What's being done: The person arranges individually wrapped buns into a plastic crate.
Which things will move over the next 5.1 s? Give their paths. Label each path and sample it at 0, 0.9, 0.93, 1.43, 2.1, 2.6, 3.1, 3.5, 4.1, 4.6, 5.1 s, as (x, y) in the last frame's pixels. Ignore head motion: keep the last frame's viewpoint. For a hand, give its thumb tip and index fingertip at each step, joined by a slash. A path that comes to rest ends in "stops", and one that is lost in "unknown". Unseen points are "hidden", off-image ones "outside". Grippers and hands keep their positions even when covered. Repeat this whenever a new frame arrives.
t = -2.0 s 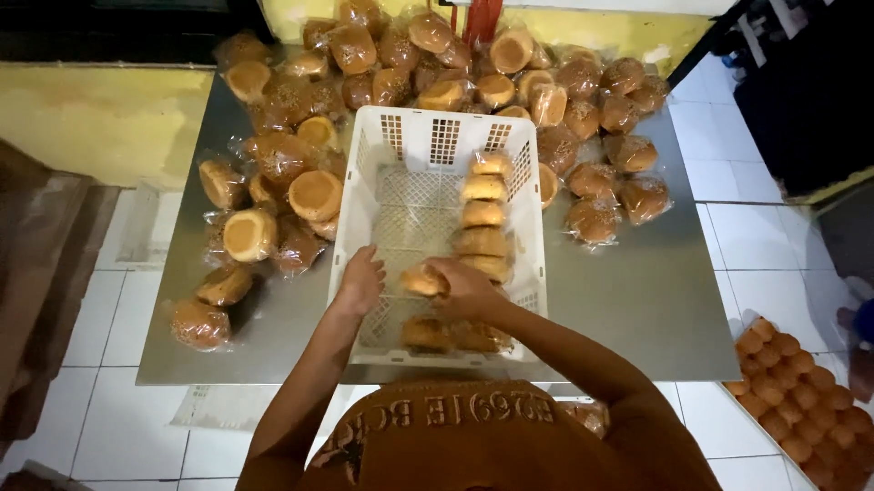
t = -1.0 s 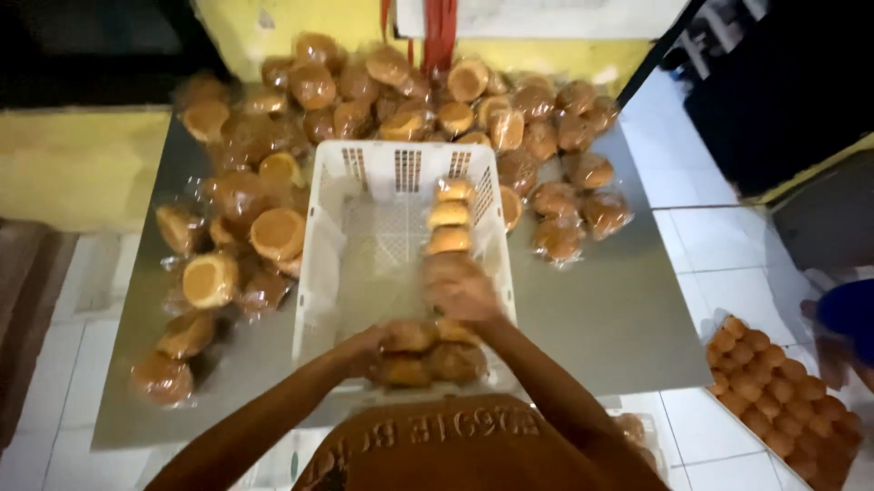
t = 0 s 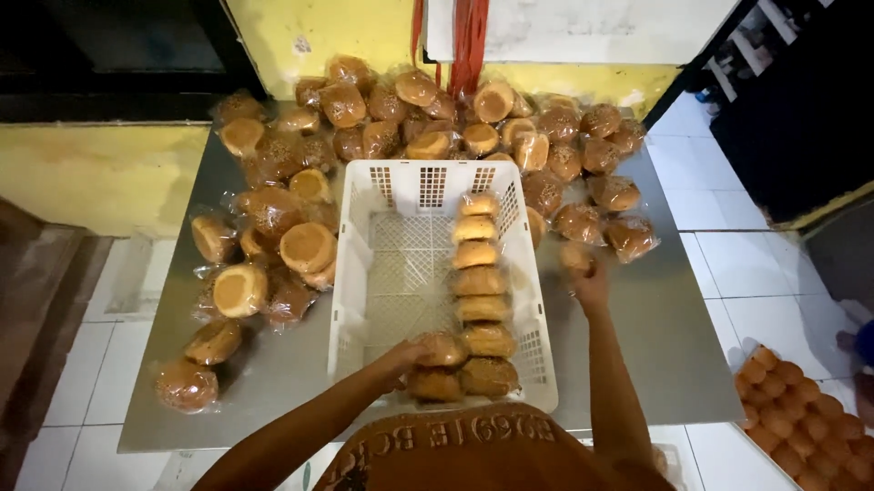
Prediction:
wrapped bun: (578, 258) (429, 316) (429, 315) (430, 329) (443, 329) (446, 328) stops
wrapped bun: (534, 226) (534, 226) (534, 226) (534, 226) (534, 226) (542, 236) (560, 249) (479, 237) (438, 297) (445, 297) (447, 305)
left hand: (437, 349)/(447, 340) (456, 366)/(447, 341) (451, 364)/(438, 344) (424, 340)/(404, 329) (439, 367)/(450, 341) (441, 361)/(446, 317) (446, 345)/(442, 322) (414, 272)/(414, 265) (435, 290)/(437, 284) (443, 301)/(439, 304) (445, 311)/(426, 302)
right hand: (571, 265)/(591, 251) (441, 327)/(428, 301) (440, 328)/(428, 302) (423, 342)/(437, 315) (477, 269)/(473, 263) (525, 231)/(535, 214) (553, 240)/(559, 237) (481, 245)/(492, 215) (447, 317)/(435, 288) (444, 308)/(437, 288) (579, 214)/(594, 199)

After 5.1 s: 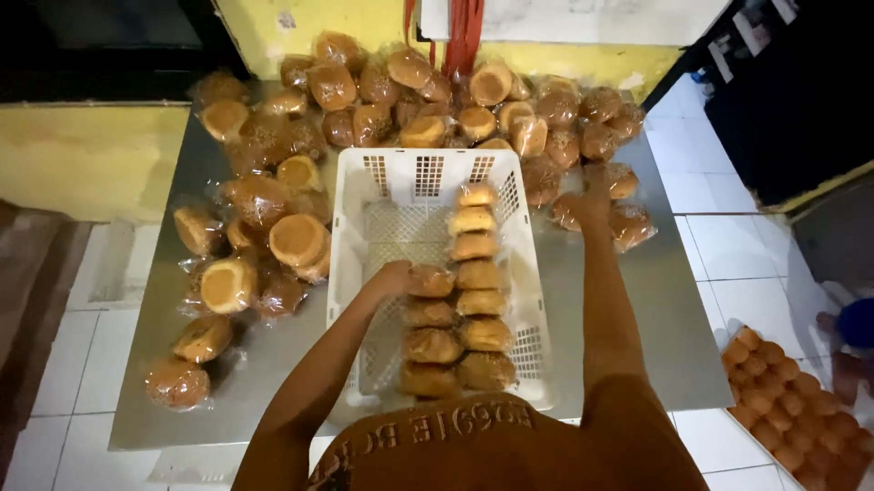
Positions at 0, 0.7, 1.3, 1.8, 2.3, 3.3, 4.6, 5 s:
wrapped bun: (572, 210) (577, 213) (436, 225) (432, 241) (432, 242) (424, 243) (438, 242) (417, 247)
wrapped bun: (539, 181) (539, 181) (539, 181) (539, 181) (539, 181) (544, 180) (433, 215) (422, 215)
left hand: (429, 286)/(409, 277) (425, 268)/(404, 253) (431, 269)/(415, 276) (433, 253)/(405, 230) (430, 263)/(417, 255) (414, 248)/(410, 256) (429, 231)/(415, 227) (416, 225)/(397, 213)
right hand: (563, 186)/(579, 170) (574, 214)/(590, 205) (451, 236)/(436, 204) (429, 251)/(428, 222) (449, 220)/(458, 200) (531, 197)/(556, 180) (420, 212)/(440, 212) (470, 161)/(484, 152)

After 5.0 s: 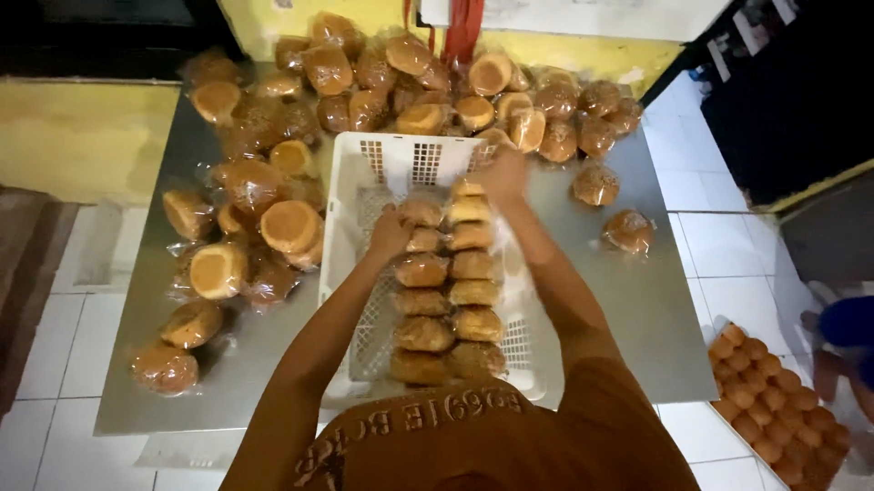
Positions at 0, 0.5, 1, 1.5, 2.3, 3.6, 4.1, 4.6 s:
wrapped bun: (422, 211) (416, 221) (414, 215) (414, 214) (418, 213) (435, 230) stops
wrapped bun: (628, 232) (625, 252) (533, 122) (414, 172) (423, 186) (442, 208) stops
wrapped bun: (291, 226) (291, 226) (291, 226) (291, 226) (291, 226) (280, 239) (338, 322) (357, 363)
left hand: (413, 220)/(394, 207) (391, 216)/(387, 217) (396, 210)/(389, 209) (403, 218)/(393, 213) (409, 217)/(406, 210) (293, 231)/(270, 219) (341, 290)/(306, 265) (368, 328)/(340, 329)
right hand: (470, 158)/(485, 149) (607, 236)/(627, 222) (537, 143)/(564, 116) (406, 172)/(411, 154) (408, 188)/(417, 178) (501, 299)/(499, 285) (432, 329)/(439, 283) (370, 383)/(360, 318)

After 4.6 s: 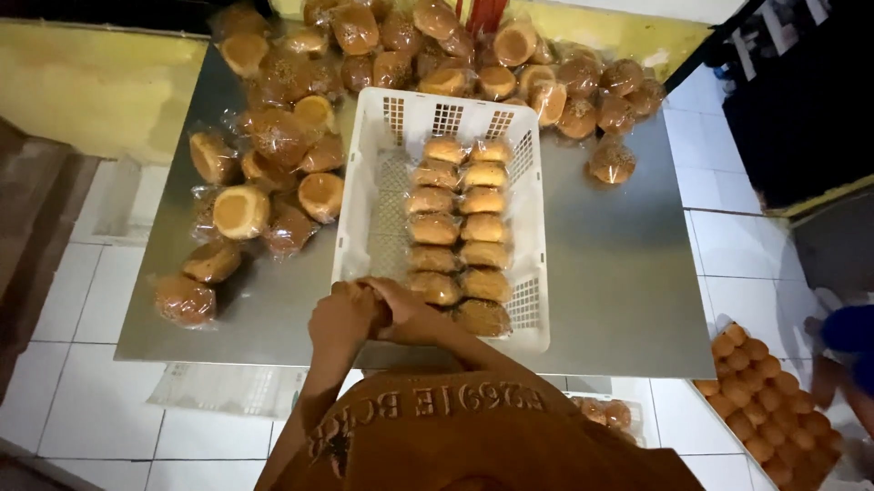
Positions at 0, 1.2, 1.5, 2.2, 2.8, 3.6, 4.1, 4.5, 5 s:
wrapped bun: (363, 306) (380, 311) (385, 321) (388, 331) (402, 328) stops
wrapped bun: (240, 211) (240, 211) (240, 211) (256, 215) (366, 260) (399, 281) (401, 296) (388, 298) (390, 286)
left hand: (372, 287)/(344, 288) (354, 290)/(353, 277) (353, 291)/(356, 279) (285, 223)/(232, 198) (361, 273)/(342, 245) (381, 304)/(361, 283) (380, 308)/(371, 302) (371, 309)/(362, 313) (406, 340)/(414, 322)
right hand: (373, 339)/(365, 277) (384, 327)/(380, 315) (398, 323)/(379, 312) (381, 319)/(380, 314) (367, 322)/(380, 253) (385, 310)/(397, 263) (399, 327)/(391, 276) (389, 311)/(380, 284) (406, 295)/(395, 269)

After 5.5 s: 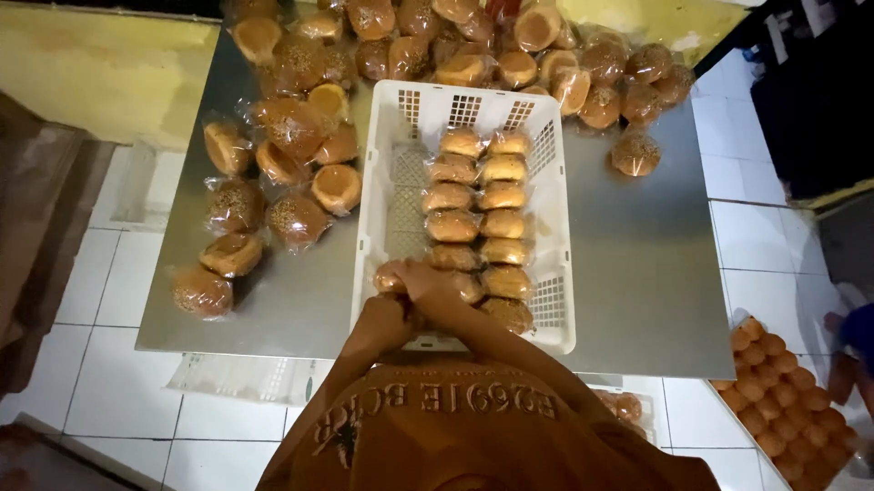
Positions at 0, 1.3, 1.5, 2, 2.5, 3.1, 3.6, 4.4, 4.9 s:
wrapped bun: (298, 220) (298, 220) (287, 210) (310, 221) (408, 249) (412, 249) (410, 248) (388, 235) (388, 235)
wrapped bun: (336, 188) (336, 188) (336, 188) (336, 188) (336, 188) (336, 188) (336, 188) (321, 186) (291, 184)
left hand: (421, 318)/(406, 317) (325, 233)/(282, 214) (326, 232)/(283, 194) (294, 237)/(294, 216) (397, 259)/(412, 222) (426, 247)/(424, 233) (438, 258)/(416, 237) (352, 202)/(314, 171) (314, 198)/(282, 178)
right hand: (402, 282)/(383, 274) (403, 289)/(389, 257) (408, 297)/(400, 258) (429, 274)/(421, 256) (432, 279)/(430, 265) (439, 264)/(435, 252) (431, 270)/(434, 256) (449, 228)/(453, 223) (463, 214)/(463, 212)

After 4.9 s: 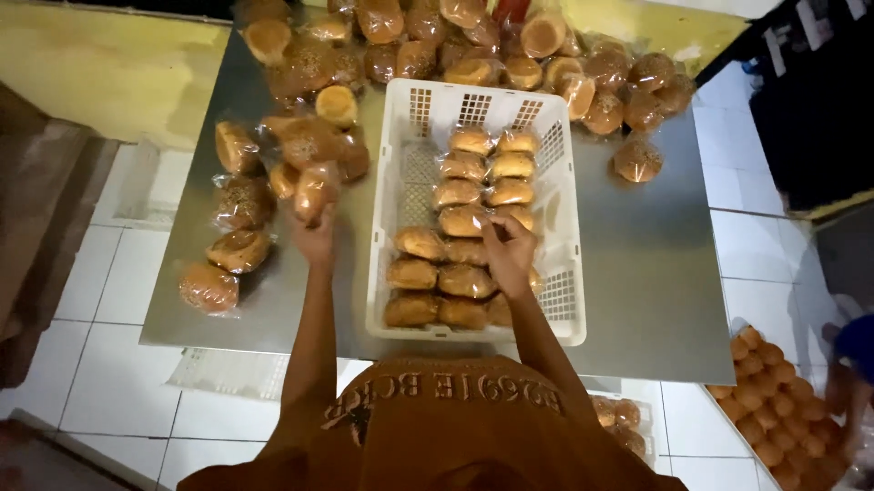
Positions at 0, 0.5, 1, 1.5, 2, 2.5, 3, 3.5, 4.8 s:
wrapped bun: (314, 194) (375, 220) (411, 195) (412, 208) (415, 199) (411, 207) (409, 214) (407, 218) hidden
wrapped bun: (284, 180) (284, 180) (284, 180) (284, 180) (284, 180) (284, 180) (288, 200) (287, 233) (394, 206)
left hand: (334, 207)/(303, 188) (348, 215)/(360, 211) (365, 212)/(368, 198) (379, 235)/(367, 219) (378, 243)/(378, 224) (355, 234)/(355, 220) (285, 214)/(280, 219) (285, 233)/(271, 231) (365, 224)/(393, 202)
right hand: (483, 221)/(483, 219) (411, 246)/(397, 230) (417, 215)/(414, 173) (421, 226)/(400, 194) (404, 213)/(397, 191) (398, 222)/(398, 188) (407, 238)/(404, 211) (419, 213)/(425, 192) (419, 235)/(399, 168)

